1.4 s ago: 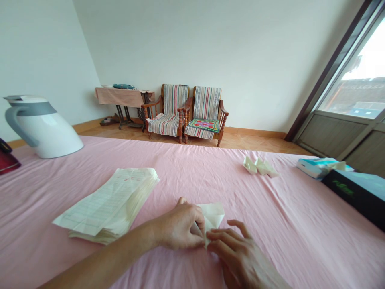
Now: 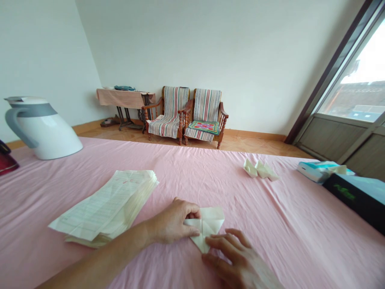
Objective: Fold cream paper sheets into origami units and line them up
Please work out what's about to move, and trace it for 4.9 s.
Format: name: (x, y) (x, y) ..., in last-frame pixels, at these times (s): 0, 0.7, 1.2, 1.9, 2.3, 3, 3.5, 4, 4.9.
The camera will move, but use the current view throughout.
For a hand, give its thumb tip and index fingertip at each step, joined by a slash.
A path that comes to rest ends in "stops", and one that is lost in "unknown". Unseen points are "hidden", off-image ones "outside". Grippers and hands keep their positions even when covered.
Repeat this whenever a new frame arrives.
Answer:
left hand: (198, 235)/(196, 230) (201, 238)/(201, 226) (202, 232)/(198, 243) (198, 253)/(208, 255) (200, 262)/(208, 267) (195, 259)/(209, 264) (198, 259)/(210, 259) (198, 260)/(208, 260) (202, 266)/(211, 257)
right hand: (212, 263)/(203, 258) (211, 266)/(204, 260) (209, 266)/(204, 261) (219, 254)/(203, 261) (230, 249)/(213, 225) (213, 235)/(214, 239) (215, 234)/(211, 235) stops

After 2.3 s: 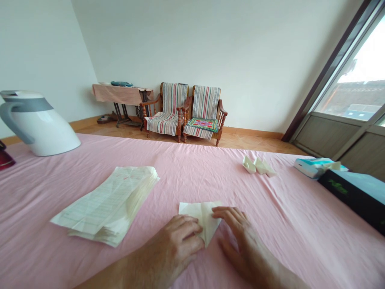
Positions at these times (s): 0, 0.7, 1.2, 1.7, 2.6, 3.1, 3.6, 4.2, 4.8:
left hand: (202, 252)/(209, 256) (197, 250)/(210, 254) (199, 249)/(211, 250) (200, 251)/(209, 250) (203, 256)/(211, 247) (202, 253)/(208, 249) (203, 254)/(208, 250) (203, 255)/(204, 249) (203, 254)/(204, 249)
right hand: (230, 240)/(214, 218) (214, 227)/(214, 231) (215, 227)/(211, 227) (213, 225)/(210, 226) (213, 226)/(210, 227) (210, 216)/(214, 220) (210, 216)/(212, 220) stops

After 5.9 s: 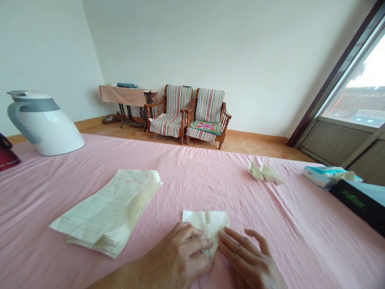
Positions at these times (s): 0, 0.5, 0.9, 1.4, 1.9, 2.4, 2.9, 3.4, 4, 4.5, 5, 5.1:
left hand: (210, 272)/(220, 267) (211, 274)/(216, 270) (211, 273)/(216, 269) (210, 270)/(223, 263) (210, 273)/(218, 272) (203, 272)/(210, 273) (203, 270)/(217, 259) (197, 277)/(211, 259) (198, 282)/(208, 261) (200, 281)/(209, 256) (200, 280)/(209, 261) (200, 280)/(209, 261)
right hand: (236, 256)/(220, 245) (227, 262)/(219, 253) (226, 266)/(218, 252) (242, 256)/(224, 243) (237, 257)/(221, 249) (223, 267)/(211, 250) (233, 257)/(208, 241) (232, 256)/(209, 246) (230, 256)/(211, 252) (228, 269)/(213, 258) (226, 287)/(211, 260) (225, 287)/(210, 260)

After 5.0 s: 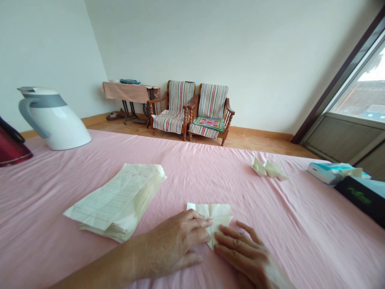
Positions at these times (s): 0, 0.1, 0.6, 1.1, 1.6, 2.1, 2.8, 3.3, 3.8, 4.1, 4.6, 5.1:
left hand: (203, 266)/(212, 249) (203, 266)/(212, 249) (204, 266)/(214, 247) (204, 267)/(213, 249) (203, 265)/(217, 238) (206, 267)/(223, 237) (205, 267)/(219, 239) (204, 267)/(218, 243) (205, 266)/(221, 241) (206, 262)/(217, 246) (208, 260)/(217, 253) (204, 259)/(216, 241)
right hand: (227, 273)/(213, 248) (227, 273)/(213, 249) (225, 263)/(212, 250) (230, 264)/(215, 253) (232, 259)/(212, 247) (225, 261)/(211, 249) (235, 260)/(212, 244) (228, 255)/(209, 244) (226, 263)/(211, 253) (230, 262)/(215, 246) (230, 256)/(216, 239) (242, 244)/(223, 222)

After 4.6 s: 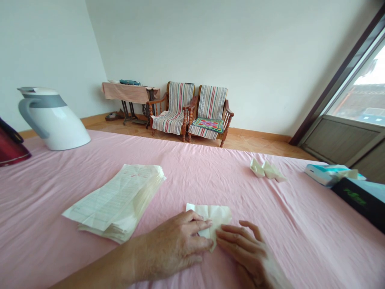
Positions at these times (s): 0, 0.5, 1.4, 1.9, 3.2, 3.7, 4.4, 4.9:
left hand: (207, 260)/(216, 253) (203, 260)/(215, 242) (206, 230)/(204, 223) (204, 228)/(209, 208) (202, 218)/(208, 216) (203, 218)/(208, 225) (180, 233)/(194, 239) (188, 233)/(192, 239)
right hand: (229, 257)/(215, 240) (240, 244)/(222, 223) (224, 224)/(223, 215) (228, 224)/(220, 208) (223, 221)/(216, 225) (224, 222)/(214, 231) (242, 222)/(229, 230) (206, 243)/(198, 220)

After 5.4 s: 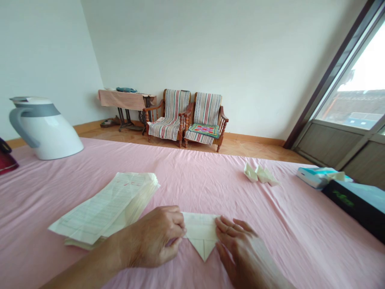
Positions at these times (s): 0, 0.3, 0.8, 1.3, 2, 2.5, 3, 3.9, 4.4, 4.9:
partly folded cream origami paper: (202, 231) (202, 231) (204, 230) (203, 230) (204, 224) (201, 227) (202, 227) (203, 223) stops
left hand: (174, 242)/(175, 252) (173, 237)/(169, 249) (188, 230)/(181, 232) (188, 229)/(195, 214) (190, 219)/(194, 227) (195, 230)/(191, 237) (191, 232)/(185, 240) (188, 223)/(180, 229) (185, 225)/(178, 227) (179, 222)/(180, 221)
right hand: (220, 244)/(209, 230) (224, 248)/(216, 235) (220, 228)/(221, 221) (221, 231)/(217, 206) (226, 227)/(217, 225) (220, 235)/(209, 231) (215, 237)/(211, 245) (221, 225)/(225, 238) (222, 223)/(227, 236) (222, 224)/(227, 234)

